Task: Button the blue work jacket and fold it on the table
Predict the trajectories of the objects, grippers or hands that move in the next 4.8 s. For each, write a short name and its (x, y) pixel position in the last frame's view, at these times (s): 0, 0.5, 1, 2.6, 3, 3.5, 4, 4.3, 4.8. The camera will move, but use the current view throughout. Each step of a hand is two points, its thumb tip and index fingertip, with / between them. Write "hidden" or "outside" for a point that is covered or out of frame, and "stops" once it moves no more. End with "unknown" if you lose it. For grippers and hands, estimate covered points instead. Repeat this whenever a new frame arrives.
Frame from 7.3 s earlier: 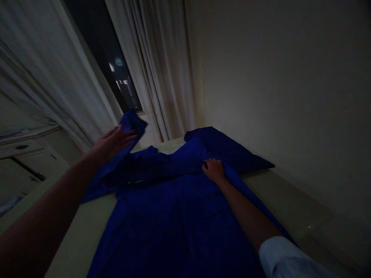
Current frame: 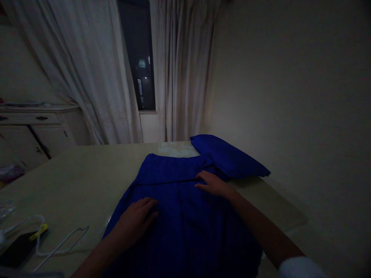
blue work jacket with neon stripes: (180, 212) (176, 208) (162, 213) (179, 212) (178, 208) (173, 205) (179, 216) (175, 218) (177, 213)
left hand: (154, 211)/(157, 201) (161, 200)/(159, 188) (159, 204)/(159, 193) (160, 201)/(157, 188) (159, 200)/(157, 188) (160, 200)/(157, 187) (158, 213)/(162, 203) (157, 258)/(158, 230) (169, 215)/(162, 216)

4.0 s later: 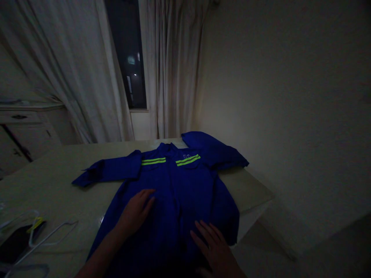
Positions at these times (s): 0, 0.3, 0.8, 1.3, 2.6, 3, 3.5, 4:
left hand: (153, 199)/(155, 191) (153, 236)/(152, 214) (162, 200)/(156, 203) (165, 179)/(164, 171) (169, 183)/(165, 174) (169, 183)/(165, 174) (162, 202)/(168, 201) outside/(176, 264)
right hand: (199, 261)/(191, 232) (189, 262)/(188, 225) (179, 195)/(182, 193) (182, 165)/(181, 161) (185, 160)/(187, 159) (182, 159)/(183, 157) (170, 276)/(170, 266) (176, 254)/(176, 251)

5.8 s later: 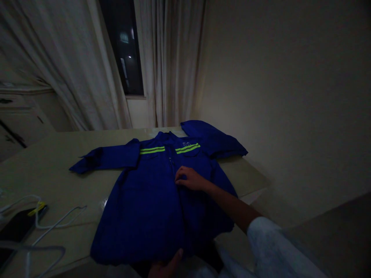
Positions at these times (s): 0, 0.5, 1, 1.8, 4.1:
blue work jacket with neon stripes: (165, 193) (166, 186) (170, 182) (170, 170) (176, 171)
right hand: (176, 183)/(175, 182) (167, 141)/(166, 139) (169, 155)/(175, 146) (168, 143)/(172, 137) (167, 168)/(167, 162)

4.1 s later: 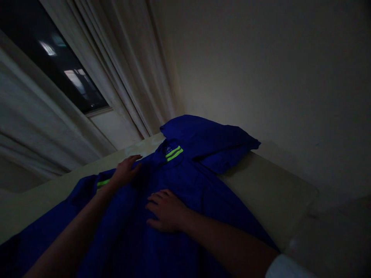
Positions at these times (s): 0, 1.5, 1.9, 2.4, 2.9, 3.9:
blue work jacket with neon stripes: (165, 216) (159, 232) (155, 240) (158, 240) (159, 228) (155, 238)
left hand: (143, 168)/(144, 160) (129, 201)/(117, 178) (114, 146)/(125, 137) (73, 132)/(96, 125) (95, 194)/(93, 193) (18, 190)/(33, 184)
right hand: (146, 225)/(146, 209) (156, 206)/(152, 190) (174, 172)/(178, 155) (198, 157)/(195, 148) (200, 158)/(195, 154) (194, 165)/(189, 159)

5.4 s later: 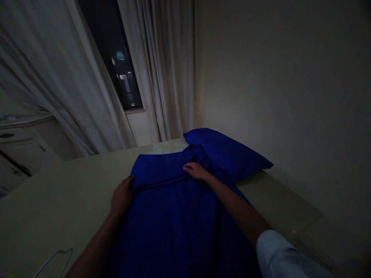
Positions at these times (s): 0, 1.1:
right hand: (187, 163)/(186, 158) (209, 152)/(203, 148)

